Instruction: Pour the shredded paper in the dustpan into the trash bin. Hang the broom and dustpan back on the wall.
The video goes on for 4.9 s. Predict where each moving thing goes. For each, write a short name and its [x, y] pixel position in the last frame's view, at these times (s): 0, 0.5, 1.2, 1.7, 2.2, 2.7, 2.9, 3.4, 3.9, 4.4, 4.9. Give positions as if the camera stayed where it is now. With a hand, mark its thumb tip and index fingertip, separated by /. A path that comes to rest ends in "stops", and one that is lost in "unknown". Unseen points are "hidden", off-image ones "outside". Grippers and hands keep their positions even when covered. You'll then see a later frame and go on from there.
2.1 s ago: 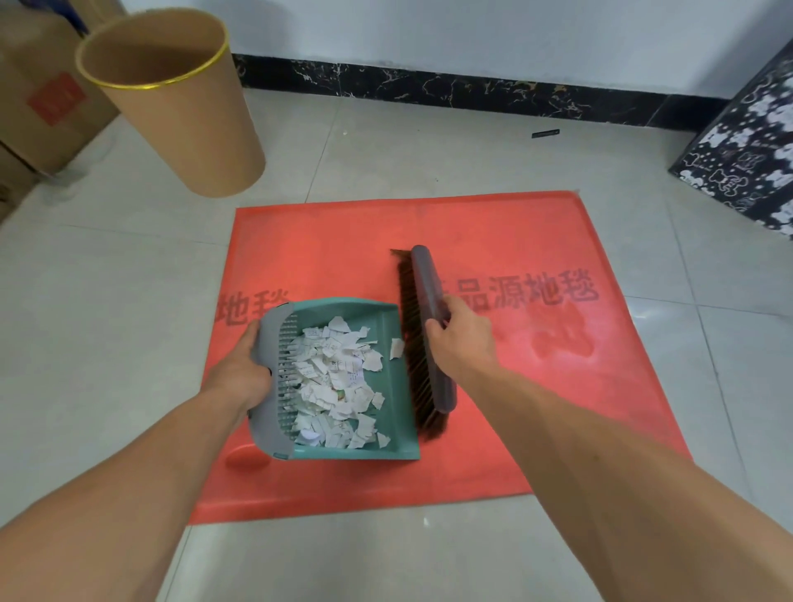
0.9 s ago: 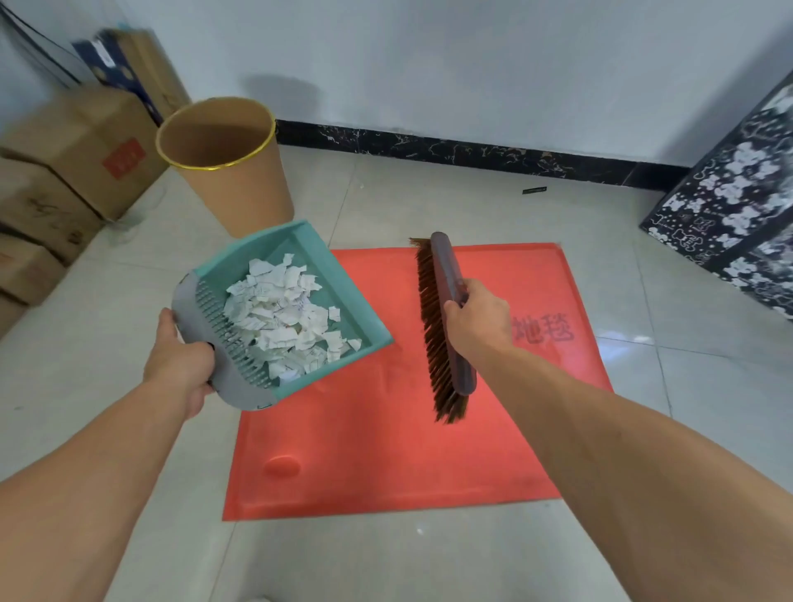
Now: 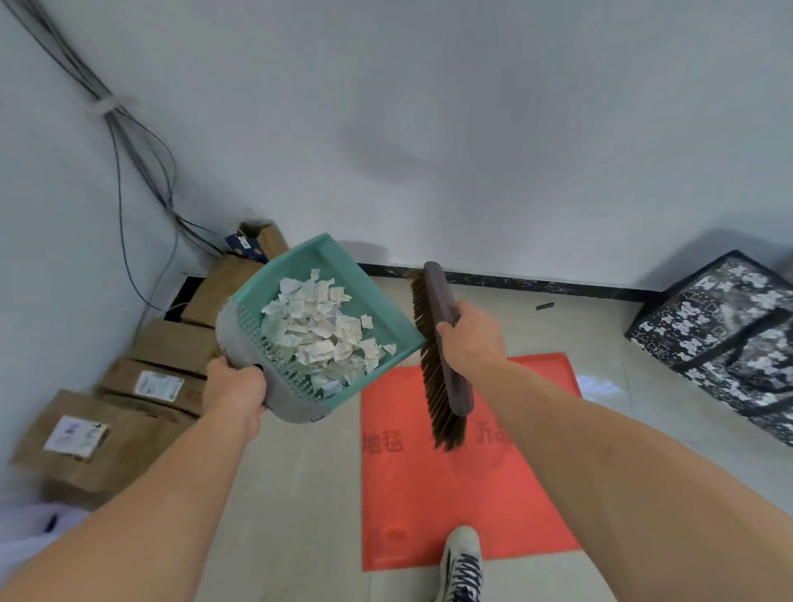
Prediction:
green and gray dustpan: [317, 328] [280, 308] [296, 313] [299, 305] [302, 304] [301, 299] [303, 296] [308, 271] [291, 180] [240, 8] outside
brown bristle broom head: [442, 351] [403, 306] [368, 304] [349, 296] [351, 296] [355, 290] [356, 286] [363, 253] [403, 161] [392, 22] outside
pile of shredded white paper: [321, 334] [280, 312] [306, 312] [329, 318] [345, 316] [345, 316] [345, 316] [345, 316] [345, 316] hidden hidden
left hand: [255, 373]/[237, 356] [251, 328]/[233, 327] [279, 317]/[271, 315] [288, 297]/[281, 294] [286, 295]/[281, 290] [280, 290]/[275, 285] [276, 288]/[270, 281] [266, 258]/[263, 248] [233, 122]/[229, 112] outside outside
right hand: [447, 319]/[451, 315] [403, 283]/[406, 281] [372, 290]/[376, 285] [350, 280]/[356, 278] [351, 281]/[357, 279] [356, 275]/[362, 274] [358, 270]/[363, 269] [365, 235]/[369, 234] [410, 122]/[416, 122] outside outside

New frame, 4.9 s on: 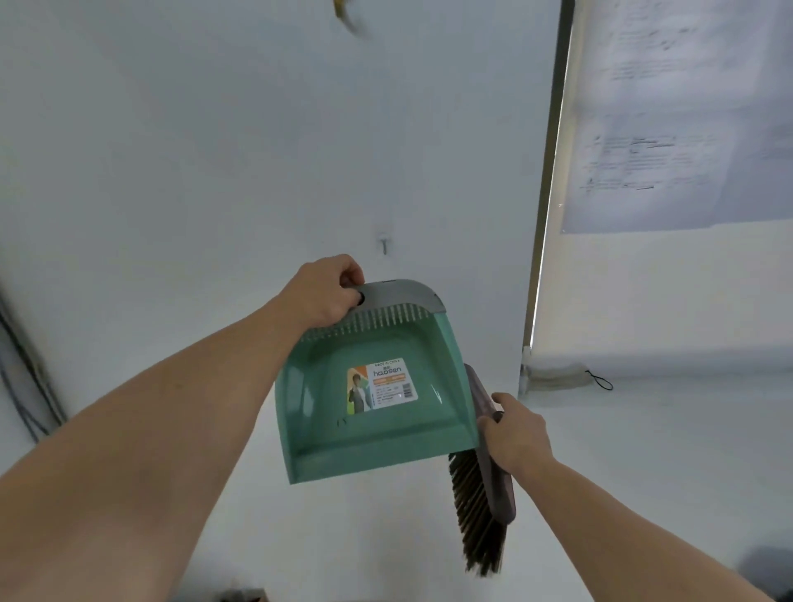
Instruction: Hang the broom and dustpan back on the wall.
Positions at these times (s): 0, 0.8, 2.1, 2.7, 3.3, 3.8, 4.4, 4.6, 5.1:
green and gray dustpan: [373, 382] [389, 328] [385, 330] stops
brown bristle broom head: [483, 472] [503, 439] [508, 425] [552, 339] [493, 235] [381, 206] [383, 218] [384, 220] [386, 225]
left hand: [359, 294]/[363, 283] [376, 249]/[384, 245] [380, 250]/[384, 244] [416, 235]/[416, 219] [432, 206]/[442, 174] [333, 192]/[332, 172] [346, 196]/[342, 184] [348, 200]/[345, 185] [355, 206]/[348, 188]
right hand: [488, 413]/[489, 400] [492, 385]/[487, 380] [480, 365]/[478, 360] [546, 275]/[533, 269] [486, 178]/[471, 170] [428, 167]/[423, 129] [436, 210]/[432, 179] stops

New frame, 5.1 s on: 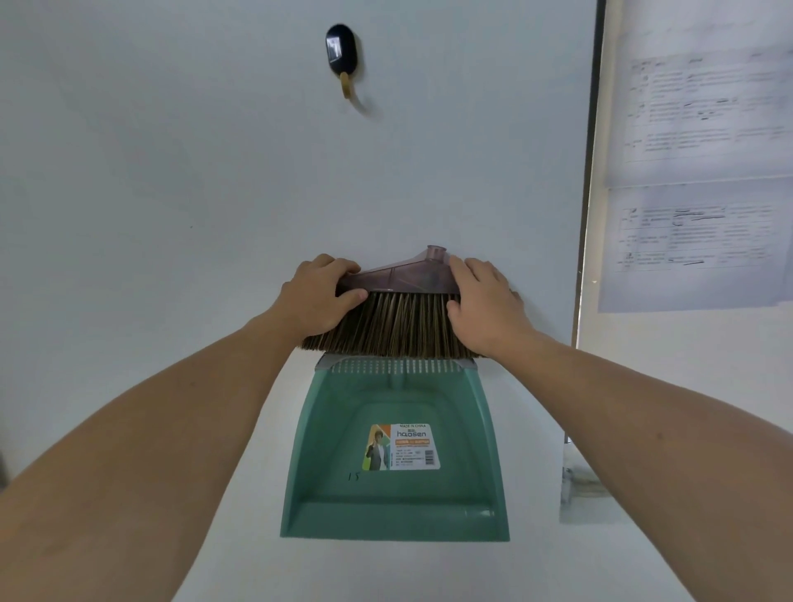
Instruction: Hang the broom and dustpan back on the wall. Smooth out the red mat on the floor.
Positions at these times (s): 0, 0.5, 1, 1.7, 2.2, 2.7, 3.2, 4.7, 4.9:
left hand: [363, 289]/[356, 267] [357, 289]/[350, 266] [354, 283]/[343, 261] [364, 303]/[340, 256] [319, 336]/[291, 269] [286, 587]/[251, 459] outside outside outside
right hand: [453, 297]/[453, 256] [462, 297]/[464, 263] [459, 293]/[469, 270] [450, 318]/[460, 280] [437, 359]/[453, 304] outside/[472, 513] outside outside outside

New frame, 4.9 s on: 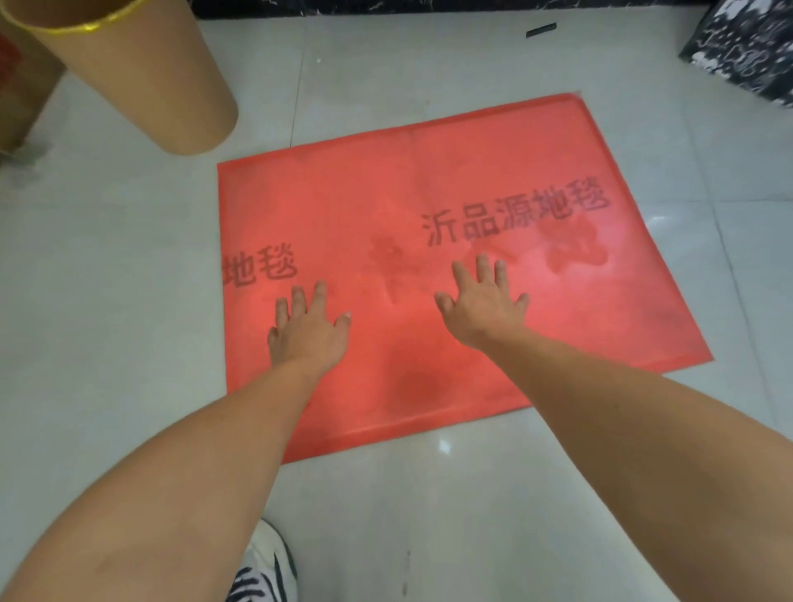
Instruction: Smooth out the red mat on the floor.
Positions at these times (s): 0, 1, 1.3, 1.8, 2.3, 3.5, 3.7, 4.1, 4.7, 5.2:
red mat with printed characters: [434, 263] [453, 296] [478, 323] [487, 329] [492, 350] [500, 367] [500, 369] [500, 368] [499, 353] [499, 353]
left hand: [344, 311]/[316, 278] [385, 390]/[369, 341] [392, 411]/[385, 364] [376, 400]/[351, 351] [379, 434]/[354, 378] [381, 436]/[352, 375] [381, 437]/[352, 376] [380, 433]/[352, 371] [371, 425]/[353, 371] [343, 303]/[327, 295]
right hand: [441, 291]/[456, 261] [456, 395]/[484, 358] [475, 399]/[500, 375] [453, 395]/[473, 350] [458, 421]/[477, 374] [443, 415]/[456, 361] [443, 413]/[456, 361] [441, 408]/[456, 358] [443, 387]/[456, 347] [407, 279]/[417, 237]

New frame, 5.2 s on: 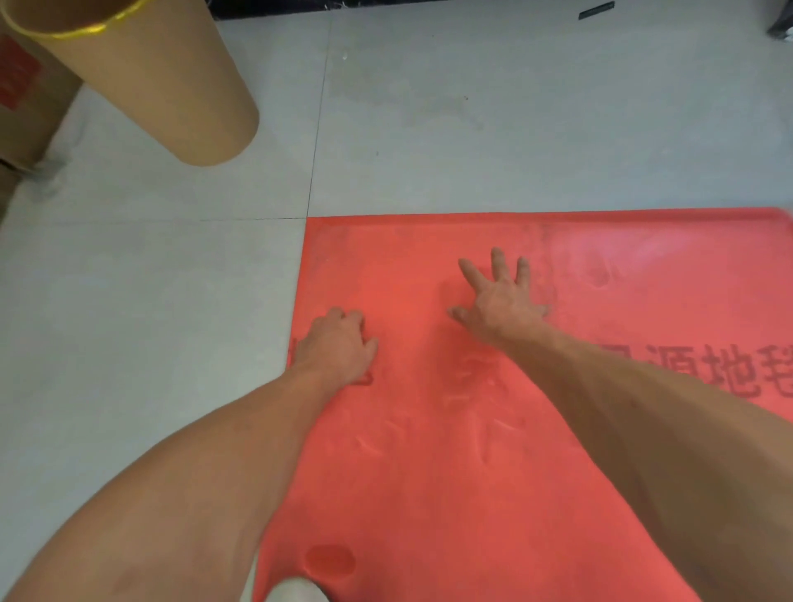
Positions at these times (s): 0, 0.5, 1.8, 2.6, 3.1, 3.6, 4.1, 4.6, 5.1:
left hand: [377, 336]/[359, 325] [386, 277]/[349, 221] [388, 279]/[349, 213] [380, 281]/[346, 215] [511, 245]/[486, 213] [508, 243]/[478, 216] [508, 246]/[474, 218] [508, 250]/[476, 217] [515, 267]/[514, 229]
right hand: [450, 307]/[462, 258] [431, 285]/[442, 232] [400, 245]/[403, 217] [515, 234]/[518, 207] [523, 235]/[522, 206] [619, 228]/[619, 201] [737, 225]/[760, 207] [636, 252]/[658, 218] [497, 313]/[508, 270]

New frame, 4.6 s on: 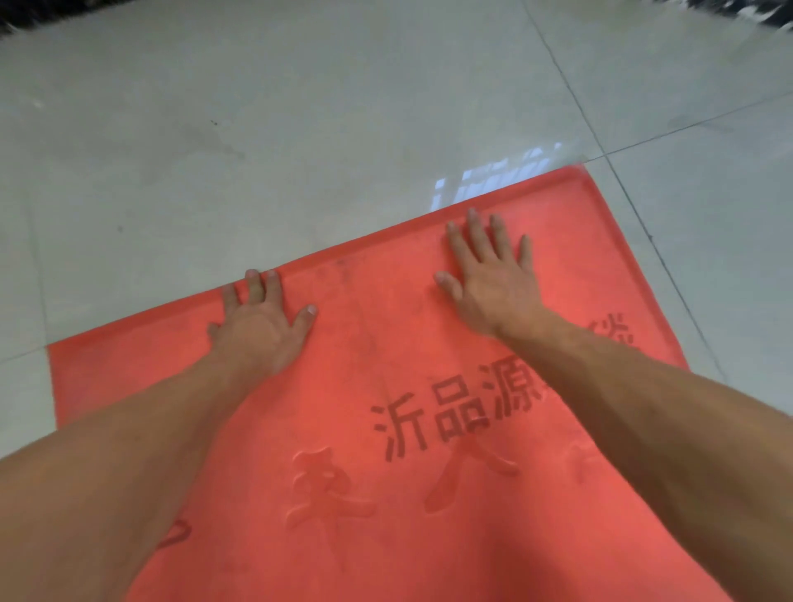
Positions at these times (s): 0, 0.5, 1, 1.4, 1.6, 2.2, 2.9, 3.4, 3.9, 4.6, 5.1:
left hand: [311, 305]/[268, 271] [315, 331]/[303, 283] [247, 406]/[222, 362] [191, 442]/[131, 408] [195, 432]/[142, 399] [305, 431]/[264, 382] [305, 425]/[265, 379] [368, 487]/[331, 429] outside/[330, 533] outside/[331, 534] outside/[337, 563]
right hand: [439, 269]/[454, 220] [312, 392]/[314, 332] [401, 362]/[411, 307] [484, 348]/[507, 295] [480, 346]/[502, 297] [533, 321]/[570, 283] [523, 346]/[548, 296] [417, 460]/[424, 396] [387, 556]/[379, 485] outside/[400, 557] outside

